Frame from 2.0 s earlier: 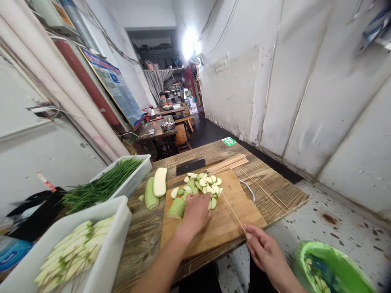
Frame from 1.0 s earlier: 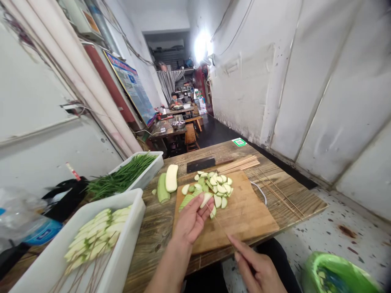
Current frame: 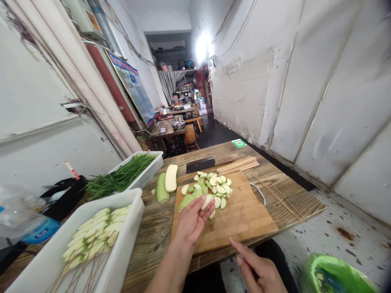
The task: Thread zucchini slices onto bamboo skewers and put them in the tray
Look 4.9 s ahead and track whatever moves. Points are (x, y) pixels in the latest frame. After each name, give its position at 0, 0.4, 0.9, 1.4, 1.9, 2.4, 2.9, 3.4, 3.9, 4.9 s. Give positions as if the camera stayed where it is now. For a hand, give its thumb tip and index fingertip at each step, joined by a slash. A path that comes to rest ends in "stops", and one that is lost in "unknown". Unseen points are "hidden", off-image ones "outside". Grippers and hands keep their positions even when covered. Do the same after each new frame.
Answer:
bamboo skewer: (224, 230) (225, 229) (225, 230) (225, 221) (223, 224) (224, 224) (225, 225) (226, 224) (226, 224) (235, 221)
half-moon zucchini slice: (208, 200) (209, 201) (212, 203) (219, 199) (219, 201) (220, 203) (221, 206) (224, 207) (227, 212) (242, 235)
left hand: (205, 198)/(206, 196) (206, 198)/(207, 197) (210, 199)/(211, 198) (213, 198)/(217, 196) (215, 197)/(218, 198) (216, 199)/(219, 201) (219, 201)/(220, 203) (222, 203)/(223, 205) (222, 203)/(225, 202) (203, 211)/(210, 196)
right hand: (238, 260)/(226, 238) (239, 258)/(226, 238) (238, 257)/(227, 237) (227, 233)/(220, 225) (225, 234)/(217, 222) (225, 237)/(218, 221) (227, 236)/(218, 228) (228, 235)/(217, 232) (227, 231)/(220, 234) (244, 241)/(240, 251)

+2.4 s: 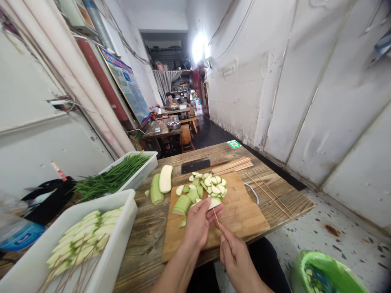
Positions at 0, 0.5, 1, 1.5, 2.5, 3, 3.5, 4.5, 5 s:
bamboo skewer: (218, 223) (219, 224) (220, 223) (220, 223) (229, 221) (220, 230) (212, 233) (214, 231) (214, 230)
half-moon zucchini slice: (214, 203) (216, 206) (219, 207) (221, 211) (235, 233) (227, 242) (221, 247) (223, 244) (223, 244)
half-moon zucchini slice: hidden hidden hidden hidden hidden (191, 198) (199, 209) (200, 205) (200, 204)
left hand: (211, 199)/(213, 200) (214, 200)/(214, 203) (217, 202)/(217, 205) (217, 203)/(219, 202) (198, 211)/(205, 197) (200, 199)/(199, 197) (197, 204)/(199, 202) (198, 199)/(200, 200) (199, 198)/(201, 200)
right hand: (219, 236)/(212, 221) (221, 234)/(212, 228) (222, 234)/(212, 232) (221, 230)/(214, 233) (238, 239)/(233, 250) (230, 250)/(225, 261) (225, 255)/(219, 267) (225, 250)/(223, 265) (225, 250)/(224, 266)

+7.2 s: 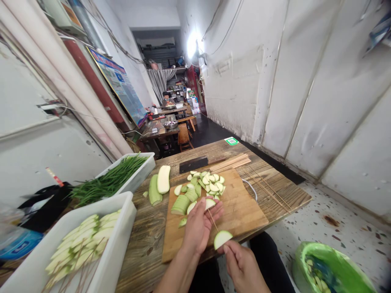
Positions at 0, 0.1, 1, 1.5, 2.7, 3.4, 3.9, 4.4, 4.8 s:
bamboo skewer: (216, 225) (216, 226) (223, 220) (231, 214) (207, 224) (205, 226) (207, 226) (210, 221) (212, 221)
half-moon zucchini slice: (222, 238) (222, 239) (225, 227) (234, 223) (217, 241) (218, 244) (217, 242) (219, 236) (221, 237)
half-moon zucchini slice: (209, 203) (209, 204) (223, 216) (230, 214) (211, 231) (210, 234) (210, 232) (212, 226) (214, 227)
half-moon zucchini slice: hidden hidden (197, 209) (195, 210) (192, 206) (193, 207) (197, 208) (200, 204) (203, 203)
left hand: (206, 199)/(211, 199) (206, 199)/(211, 199) (217, 210)/(225, 210) (196, 213)/(193, 204) (193, 201)/(196, 201) (195, 200)/(195, 200) (200, 201)/(201, 203) (198, 199)/(201, 199) (200, 199)/(203, 199)
right hand: (223, 245)/(218, 257) (223, 245)/(218, 257) (227, 234)/(226, 249) (236, 230)/(231, 239) (220, 246)/(216, 260) (220, 250)/(218, 265) (219, 248)/(215, 262) (220, 241)/(216, 254) (221, 245)/(217, 257)

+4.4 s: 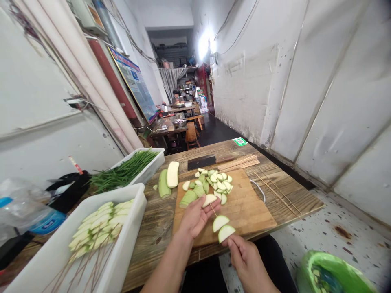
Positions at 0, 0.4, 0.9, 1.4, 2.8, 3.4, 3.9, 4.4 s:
bamboo skewer: (218, 217) (219, 218) (221, 216) (223, 214) (225, 215) (228, 219) (211, 234) (225, 224)
half-moon zucchini slice: (226, 233) (228, 234) (228, 233) (229, 226) (232, 230) (235, 235) (223, 252) (234, 241)
half-moon zucchini slice: (220, 222) (222, 224) (222, 222) (224, 216) (227, 219) (230, 223) (216, 242) (228, 230)
half-moon zucchini slice: (209, 200) (212, 199) (215, 201) (221, 207) (223, 208) (225, 213) (209, 231) (222, 219)
half-moon zucchini slice: (191, 225) (191, 225) (191, 225) (191, 225) (191, 225) (195, 223) (194, 213) (196, 219)
left hand: (207, 196)/(210, 196) (209, 195)/(212, 196) (212, 198)/(215, 198) (219, 202)/(223, 202) (214, 203)/(219, 201) (197, 224)/(197, 220) (193, 208)/(194, 204) (196, 209)/(195, 209)
right hand: (228, 238)/(222, 250) (229, 241)/(224, 253) (229, 239)/(223, 249) (230, 233)/(224, 243) (234, 238)/(227, 245) (237, 242)/(231, 251) (227, 261)/(224, 275) (236, 250)/(231, 259)

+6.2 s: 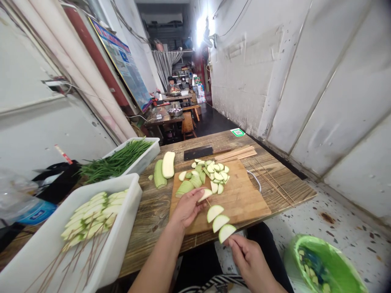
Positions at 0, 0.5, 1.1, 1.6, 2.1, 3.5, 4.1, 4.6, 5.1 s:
bamboo skewer: (217, 216) (222, 213) (218, 216) (231, 204) (222, 198) (251, 197) (248, 199) (226, 206) (225, 207)
half-moon zucchini slice: (227, 233) (231, 229) (228, 233) (237, 219) (228, 211) (255, 211) (253, 213) (234, 221) (233, 221)
half-moon zucchini slice: (220, 222) (225, 219) (222, 223) (233, 208) (223, 201) (252, 201) (249, 203) (228, 211) (227, 211)
half-moon zucchini slice: (214, 212) (220, 209) (216, 213) (229, 199) (219, 193) (250, 192) (246, 194) (224, 201) (222, 202)
half-moon zucchini slice: (205, 195) (205, 195) (206, 195) (205, 199) (198, 200) stops
small zucchini slice: hidden hidden hidden hidden hidden hidden (229, 180) (214, 182) (214, 185)
left hand: (205, 191)/(206, 188) (204, 191)/(206, 190) (205, 190)/(207, 189) (206, 189)/(206, 187) (228, 201)/(229, 203) (228, 181)/(225, 178) (229, 181)/(229, 178) (211, 181)/(212, 179) (211, 184)/(213, 182)
right hand: (229, 238)/(223, 247) (233, 237)/(228, 246) (231, 239)/(226, 250) (238, 227)/(233, 235) (229, 222)/(225, 231) (259, 222)/(249, 222) (257, 226)/(247, 224) (240, 236)/(230, 233) (237, 236)/(228, 231)

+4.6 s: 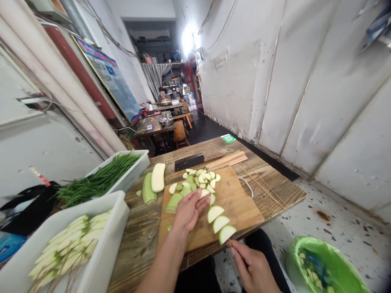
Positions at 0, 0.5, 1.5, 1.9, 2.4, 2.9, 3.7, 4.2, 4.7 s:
small zucchini slice: (205, 193) (205, 197) (205, 196) (205, 197) (207, 198) (210, 199) stops
left hand: (202, 192)/(203, 190) (202, 195)/(204, 194) (201, 195)/(203, 194) (202, 195)/(204, 194) (204, 196)/(206, 195) (207, 197)/(207, 196) (206, 194)/(211, 195) stops
right hand: (233, 251)/(223, 248) (230, 251)/(222, 246) (230, 253)/(221, 248) (230, 251)/(221, 245) (230, 248)/(220, 245) (229, 247)/(219, 244) (226, 246)/(217, 248) stops

